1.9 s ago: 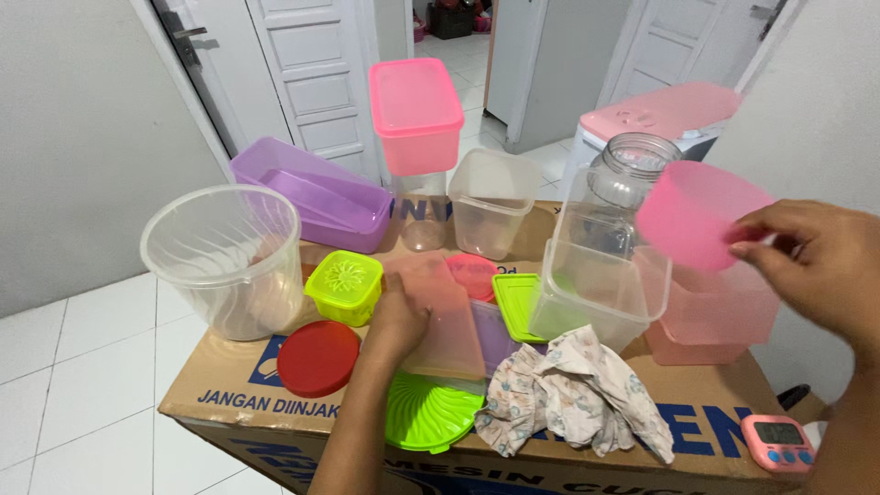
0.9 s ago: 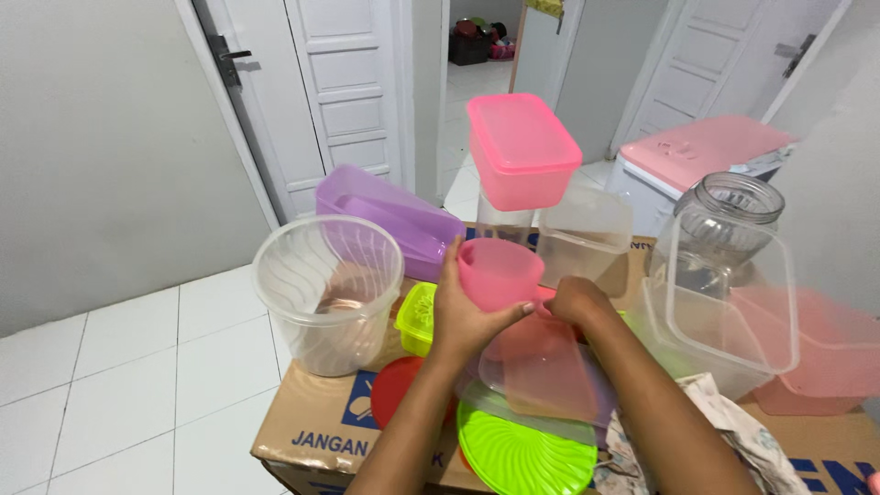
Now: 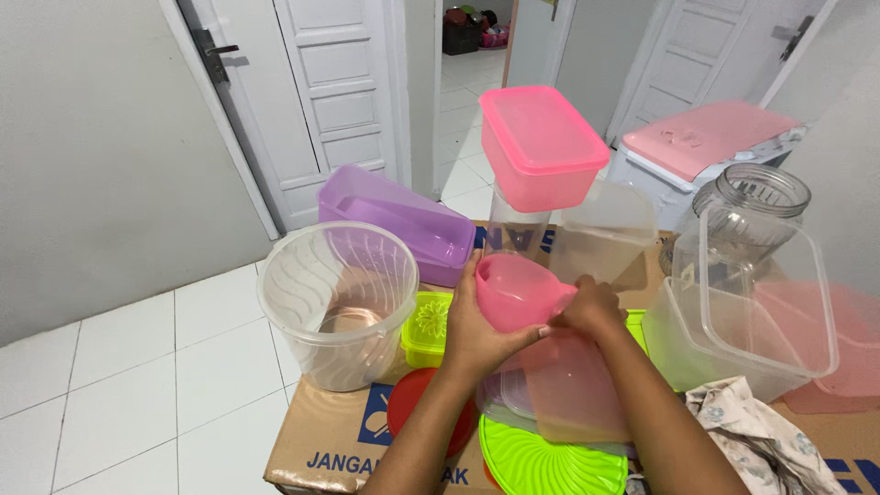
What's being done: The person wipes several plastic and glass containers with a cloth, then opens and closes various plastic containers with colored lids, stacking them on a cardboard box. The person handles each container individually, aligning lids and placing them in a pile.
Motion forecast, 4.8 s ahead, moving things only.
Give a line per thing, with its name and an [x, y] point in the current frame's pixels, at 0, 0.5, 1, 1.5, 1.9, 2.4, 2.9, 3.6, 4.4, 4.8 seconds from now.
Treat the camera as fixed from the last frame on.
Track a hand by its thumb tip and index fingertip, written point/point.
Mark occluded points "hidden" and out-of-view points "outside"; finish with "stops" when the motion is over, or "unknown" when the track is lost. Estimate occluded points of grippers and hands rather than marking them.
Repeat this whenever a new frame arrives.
round bright pink container: [518, 293] [537, 302] [576, 344] [635, 381] [627, 368] [600, 365] [615, 364] [613, 369] [580, 328] [609, 218]
round bright pink lid: [561, 298] [579, 285] [598, 324] [643, 374] [634, 393] [606, 389] [623, 394] [626, 398] [580, 328] [611, 217]
left hand: [547, 332]/[474, 249] [564, 348]/[499, 254] [605, 385]/[570, 289] [660, 442]/[612, 324] [633, 357]/[605, 326] [595, 357]/[576, 329] [646, 406]/[599, 325] [617, 389]/[583, 334] [552, 297]/[542, 281] [571, 215]/[566, 192]
right hand: [552, 321]/[581, 283] [592, 290]/[593, 281] [621, 366]/[609, 340] [657, 373]/[645, 330] [685, 358]/[641, 328] [635, 355]/[622, 330] [611, 397]/[633, 323] [728, 350]/[640, 331] [602, 338]/[614, 297] [646, 211]/[642, 226]

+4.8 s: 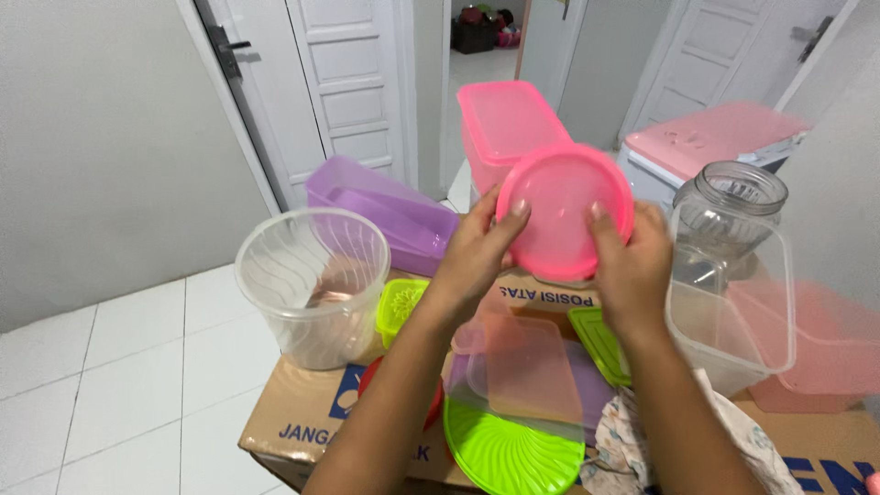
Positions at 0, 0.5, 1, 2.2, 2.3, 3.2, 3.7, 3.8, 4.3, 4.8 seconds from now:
round bright pink container: [564, 213] [523, 81] [520, 100] stops
round bright pink lid: [565, 212] [528, 53] [522, 75] stops
peach rectangular lid: [531, 367] [531, 367] [531, 367] [590, 303] [605, 305] [740, 340] [782, 345] [816, 331] outside [876, 429]
translucent pink rectangular container: [814, 337] [814, 337] [814, 337] [814, 337] [814, 337] [834, 340] outside outside [811, 290] [787, 274]
left hand: [520, 208]/[526, 187] [460, 100]/[454, 103] [475, 132]/[449, 116] [562, 300]/[532, 251] [567, 297]/[545, 256] [678, 321]/[649, 283] [709, 311]/[706, 295] [723, 301]/[732, 293] [776, 289]/[765, 251] [763, 309]/[739, 277]
right hand: [596, 207]/[596, 222] [567, 58]/[564, 74] [555, 52]/[580, 73] [628, 328]/[634, 295] [649, 328]/[661, 290] outside outside outside outside [879, 375]/[874, 361]

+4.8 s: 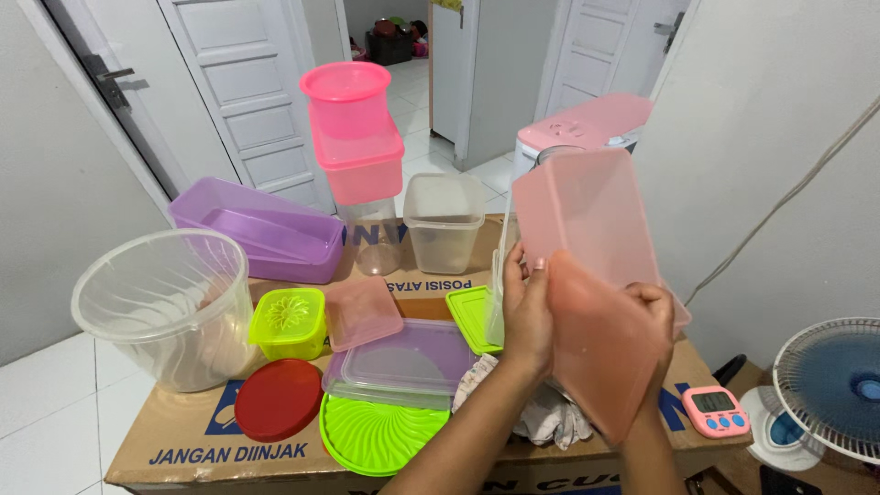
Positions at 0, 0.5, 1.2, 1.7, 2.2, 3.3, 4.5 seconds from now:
peach rectangular lid: [606, 344] [455, 345] [365, 407] [451, 292] [366, 286] [383, 317] [381, 350]
translucent pink rectangular container: [594, 234] [470, 204] [379, 255] [378, 294] [377, 302] [375, 324] [401, 333]
left hand: [538, 263]/[532, 240] [421, 246]/[444, 241] [357, 308]/[356, 300] [364, 341]/[344, 327] [401, 359]/[345, 329] [360, 348]/[348, 319] [367, 321]/[354, 280]
right hand: [625, 302]/[625, 292] [471, 286]/[469, 267] [407, 337]/[409, 304] [528, 277]/[521, 274] [392, 317]/[399, 300] [374, 393]/[406, 302] [435, 290]/[426, 276]

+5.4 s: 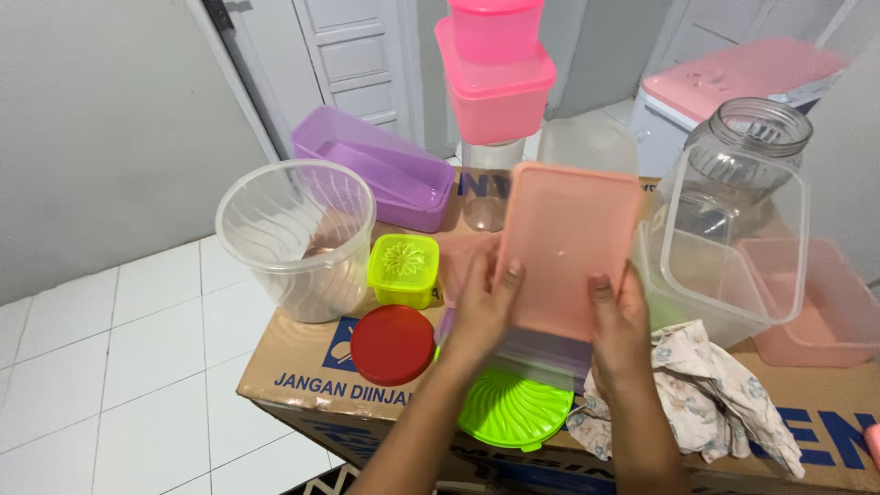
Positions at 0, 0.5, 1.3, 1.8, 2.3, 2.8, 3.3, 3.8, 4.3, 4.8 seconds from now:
peach rectangular lid: [567, 252] [546, 263] [671, 219] outside outside [849, 304] [834, 319] stops
translucent pink rectangular container: [562, 257] [545, 267] [668, 226] outside outside [840, 327] [819, 340] stops
translucent pink rectangular container: [811, 302] [811, 302] [825, 303] outside outside outside outside [538, 269] [397, 267] [401, 279]
left hand: [514, 260]/[502, 236] [476, 286]/[486, 262] [581, 258]/[586, 225] outside outside [813, 314]/[794, 309] [848, 348]/[859, 334] [475, 297]/[541, 267] [373, 295]/[391, 256] [375, 305]/[396, 264]
right hand: [599, 273]/[591, 251] [572, 287]/[580, 258] [878, 326]/outside [863, 351]/[864, 335] outside outside outside [609, 349]/[598, 335] [466, 274]/[468, 241] [463, 277]/[473, 242]

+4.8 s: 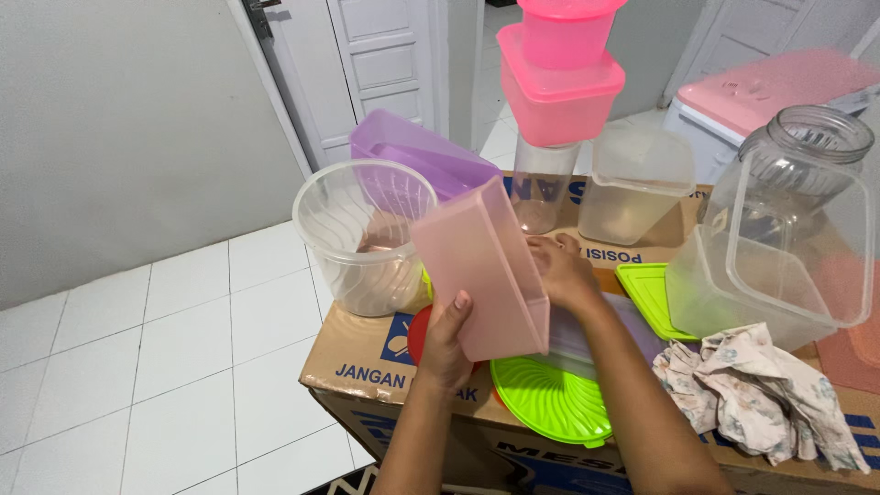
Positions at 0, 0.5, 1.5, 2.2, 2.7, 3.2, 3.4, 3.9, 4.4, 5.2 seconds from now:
translucent pink rectangular container: [481, 269] [560, 282] [592, 281] [594, 290] [622, 346] [626, 354] [626, 354] [618, 348] [620, 331] [638, 282]
pale pink rectangular lid: [529, 272] [611, 279] [615, 284] [605, 292] [628, 349] [630, 358] [630, 358] [622, 353] [625, 335] [642, 279]
left hand: [462, 293]/[468, 257] [560, 288]/[529, 247] [612, 310]/[540, 247] [594, 321]/[550, 252] [604, 357]/[588, 286] [598, 266]/[610, 275] [597, 266]/[607, 280] [591, 254]/[600, 270] [585, 230]/[597, 261] [586, 267]/[579, 264]
right hand: [522, 272]/[531, 238] [634, 365]/[635, 271] [672, 336]/[671, 278] [687, 320]/[635, 302] [722, 284]/[655, 276] [707, 280]/[649, 279] [712, 277]/[651, 275] [695, 273]/[643, 273] [682, 276]/[665, 254] [699, 269]/[680, 248]

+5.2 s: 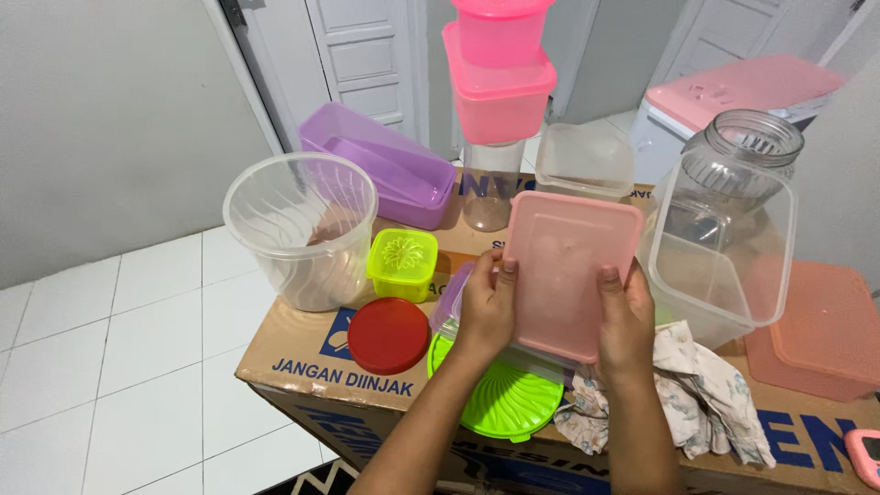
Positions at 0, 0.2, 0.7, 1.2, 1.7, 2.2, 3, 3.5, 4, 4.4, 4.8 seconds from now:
translucent pink rectangular container: [567, 278] [525, 237] [565, 240] outside [842, 298] stops
pale pink rectangular lid: [569, 275] [525, 233] [569, 235] outside [860, 275] [852, 280] stops
clear rectangular lid: [509, 346] [509, 346] [509, 346] [509, 346] [509, 346] [509, 346] [490, 323] [569, 259] outside outside [736, 260]
large clear rectangular container: [716, 242] [716, 242] [716, 242] [716, 242] [716, 242] [716, 242] [716, 242] [716, 242] [719, 225] [725, 218] [670, 228]
left hand: [512, 262]/[512, 259] [471, 246]/[489, 240] [511, 254]/[518, 231] [688, 265]/[678, 235] [590, 242]/[592, 227] [485, 258]/[493, 251] [463, 296]/[451, 282] [486, 262]/[477, 235] [674, 235]/[637, 209] [651, 220]/[639, 213] [606, 249]/[581, 241]
right hand: [611, 265]/[604, 245] [550, 294]/[605, 250] [609, 303]/[651, 251] outside outside outside [499, 341]/[503, 317] [632, 300]/[622, 292] outside outside [773, 287]/[764, 265]

